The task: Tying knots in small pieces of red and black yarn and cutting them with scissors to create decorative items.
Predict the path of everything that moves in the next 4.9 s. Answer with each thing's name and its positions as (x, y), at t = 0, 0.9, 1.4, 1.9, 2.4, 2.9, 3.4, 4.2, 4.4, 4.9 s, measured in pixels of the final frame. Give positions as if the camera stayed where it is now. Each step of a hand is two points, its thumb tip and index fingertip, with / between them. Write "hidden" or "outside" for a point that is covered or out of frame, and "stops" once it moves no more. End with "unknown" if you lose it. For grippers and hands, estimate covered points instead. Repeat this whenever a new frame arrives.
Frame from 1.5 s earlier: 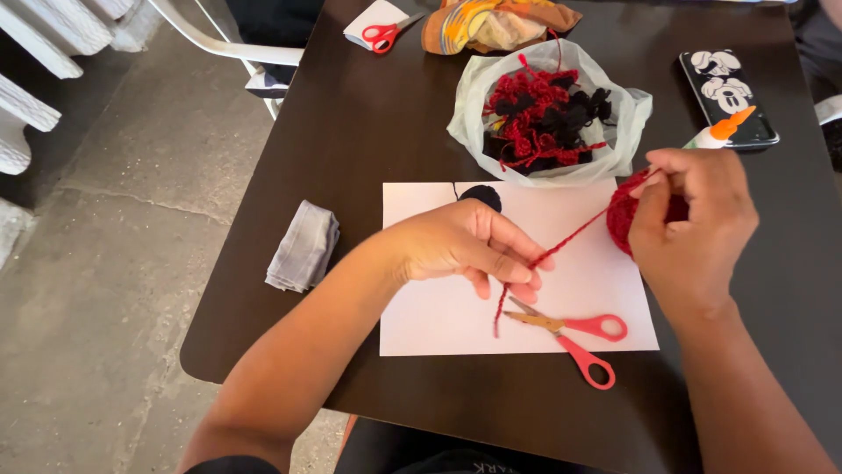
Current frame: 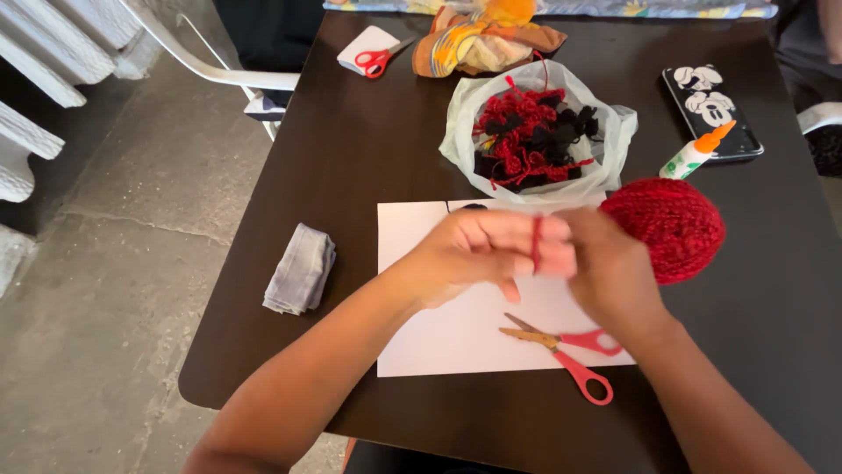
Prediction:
large red yarn ball: (666, 229) (666, 229) (619, 239) (709, 308) stops
small looped piece of red yarn: (537, 242) (529, 234) (422, 171) (511, 240) (539, 249) (472, 168) (461, 174) (441, 184) (445, 187) (476, 222)
left hand: (531, 268)/(562, 230) (505, 242)/(537, 242) (399, 174)/(424, 190) (512, 221)/(536, 245) (533, 244)/(540, 282) (466, 164)/(488, 146) (504, 222)/(514, 234) (434, 150)/(435, 183) (441, 157)/(441, 191) (477, 198)/(518, 202)
right hand: (557, 244)/(548, 224) (555, 242)/(550, 246) (572, 244)/(627, 198) (566, 246)/(565, 195) (543, 249)/(549, 248) (533, 263)/(535, 274) (570, 229)/(587, 182) (598, 363)/(595, 351) (603, 367)/(595, 355) (612, 359)/(597, 365)

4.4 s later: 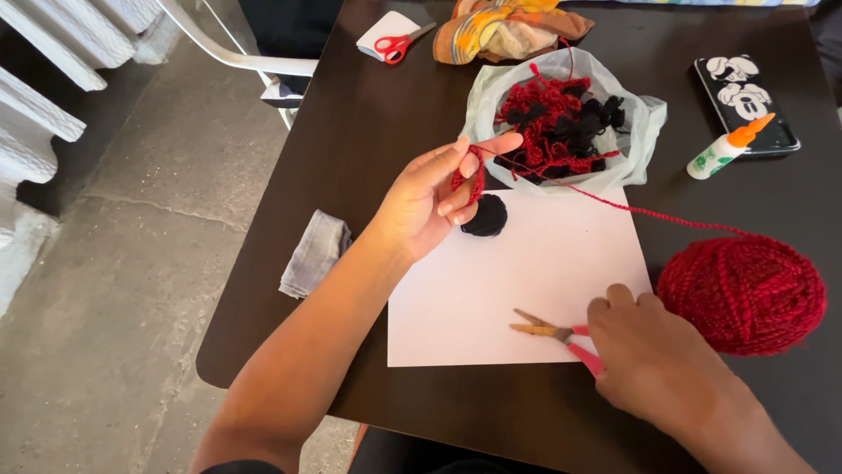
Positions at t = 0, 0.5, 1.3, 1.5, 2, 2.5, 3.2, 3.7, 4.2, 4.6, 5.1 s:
pink-handled scissors with rusty blades: (571, 336) (570, 331) (563, 343) (548, 356) (575, 324) (575, 360) (577, 344) stops
small looped piece of red yarn: (468, 174) (500, 210) (551, 261) (537, 251) (563, 278) (513, 206) (479, 189) (537, 217) (562, 265) (568, 260) (551, 249)
left hand: (466, 142)/(464, 178) (503, 185)/(544, 191) (547, 243)/(535, 290) (532, 240)/(514, 280) (555, 271)/(537, 309) (499, 209)/(491, 235) (459, 177)/(455, 204) (528, 197)/(535, 227) (564, 242)/(578, 271) (567, 238)/(576, 253) (559, 212)/(575, 234)
right hand: (621, 363)/(613, 351) (631, 355)/(614, 361) (585, 396)/(509, 402) (557, 419)/(503, 400) (562, 388)/(539, 395) (624, 391)/(650, 397) (591, 238)/(593, 247) (667, 186)/(643, 197) (577, 225)/(563, 223) (578, 254)/(553, 220) (577, 228)/(570, 206)

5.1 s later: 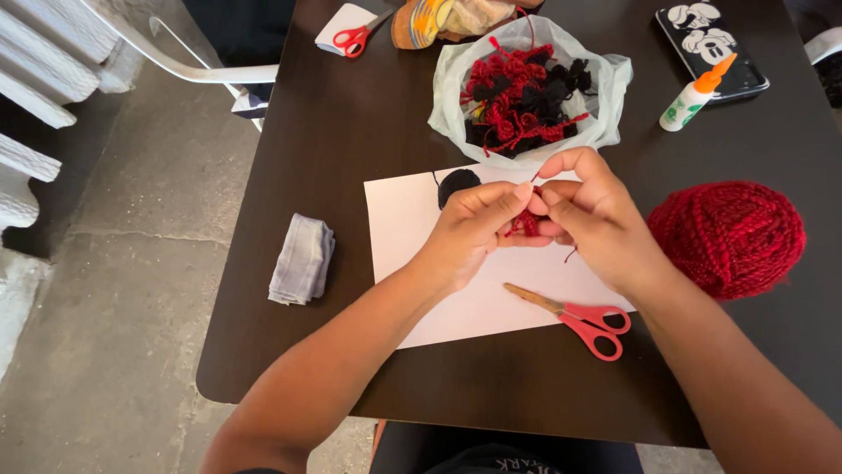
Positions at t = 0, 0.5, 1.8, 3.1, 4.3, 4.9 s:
pink-handled scissors with rusty blades: (566, 312) (566, 312) (566, 312) (566, 312) (570, 318) (589, 258)
small looped piece of red yarn: (526, 221) (529, 213) (519, 210) (516, 190) (510, 197) (515, 203)
left hand: (527, 183)/(547, 203) (517, 183)/(536, 202) (514, 182)/(527, 196) (523, 207)/(511, 206) (515, 213)/(504, 213) (519, 220)/(508, 220)
right hand: (551, 197)/(541, 176) (556, 195)/(555, 180) (525, 218)/(525, 212) (553, 201)/(544, 185) (616, 342)/(621, 351) (610, 294)/(566, 326)

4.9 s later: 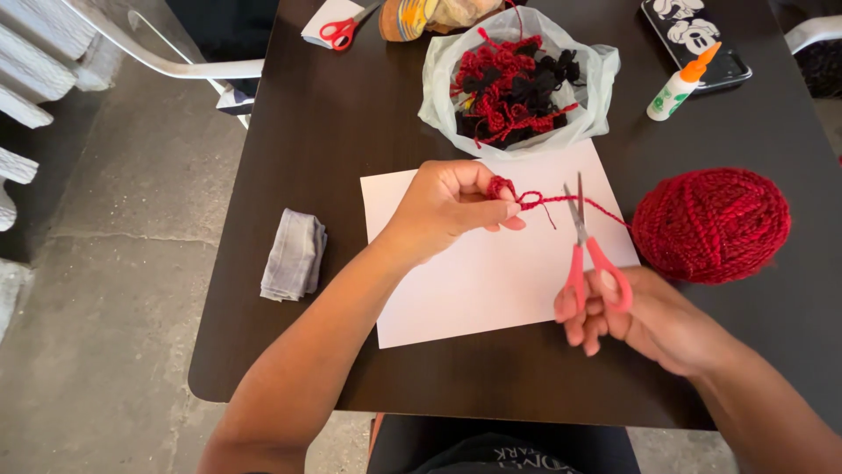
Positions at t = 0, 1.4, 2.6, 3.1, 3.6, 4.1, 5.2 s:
pink-handled scissors with rusty blades: (584, 245) (575, 322) stops
left hand: (513, 209)/(503, 209) (509, 198)/(495, 202) (517, 209)/(501, 210) (519, 208)/(498, 210) (527, 212)/(509, 209) (530, 211)/(517, 209) (525, 196)/(527, 203)
right hand: (605, 280)/(561, 314) (615, 365)/(645, 349) (541, 201)/(543, 211) (541, 200)/(553, 183) (548, 203)/(542, 203) (558, 199)/(543, 205) (567, 191)/(567, 209)

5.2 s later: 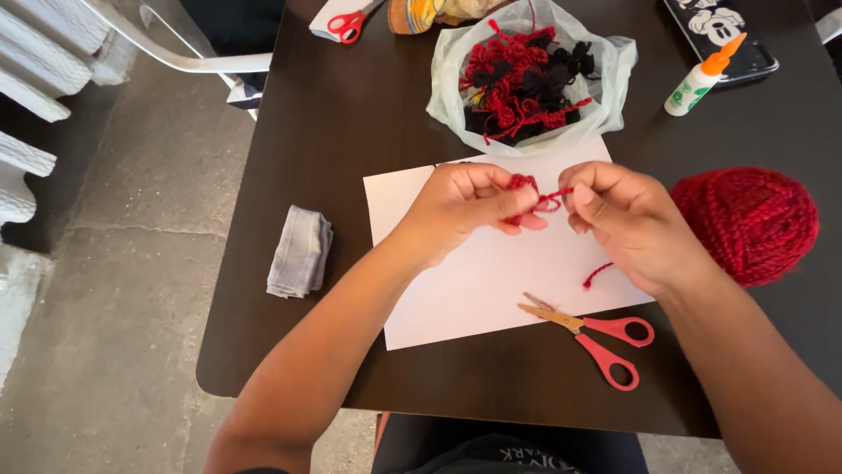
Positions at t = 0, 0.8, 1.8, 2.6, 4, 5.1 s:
small looped piece of red yarn: (530, 192) (534, 215) (531, 209) (534, 201) (534, 192) (544, 193)
left hand: (531, 196)/(534, 203) (532, 217)/(544, 215) (526, 224)/(543, 147) (549, 223)/(550, 196) (525, 208)/(520, 215) (522, 200)/(529, 202)
right hand: (576, 191)/(576, 210) (594, 188)/(607, 209) (566, 223)/(535, 203) (541, 219)/(551, 208) (546, 224)/(527, 223) (546, 225)/(528, 226)

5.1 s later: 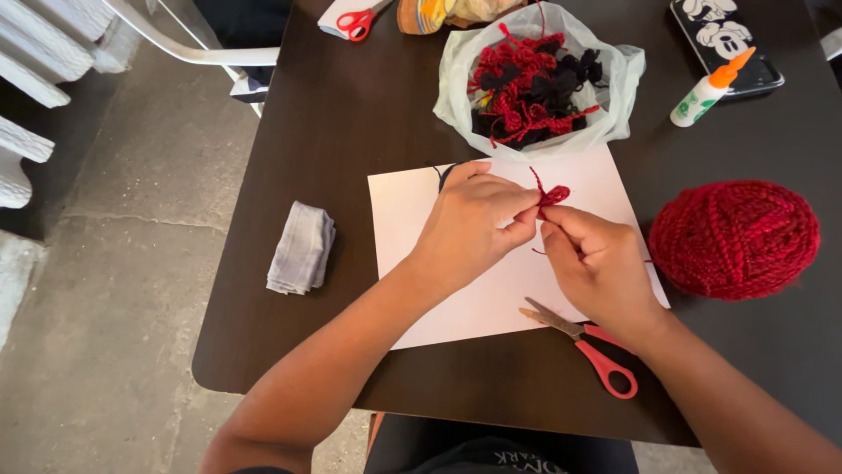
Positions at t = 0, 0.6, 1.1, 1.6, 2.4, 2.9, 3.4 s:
small looped piece of red yarn: (549, 198) (539, 189) (546, 198) (531, 183) (535, 186) (544, 207) (533, 253)
left hand: (526, 204)/(533, 206) (528, 198)/(536, 184) (536, 215)/(540, 199) (522, 190)/(525, 186) (526, 203)/(522, 196) (537, 227)/(542, 209) (523, 250)/(517, 266)
right hand: (550, 230)/(531, 230) (558, 210)/(543, 201) (551, 234)/(556, 224) (557, 212)/(556, 203) (561, 212)/(564, 210) (546, 225)/(549, 219) (541, 257)/(547, 261)

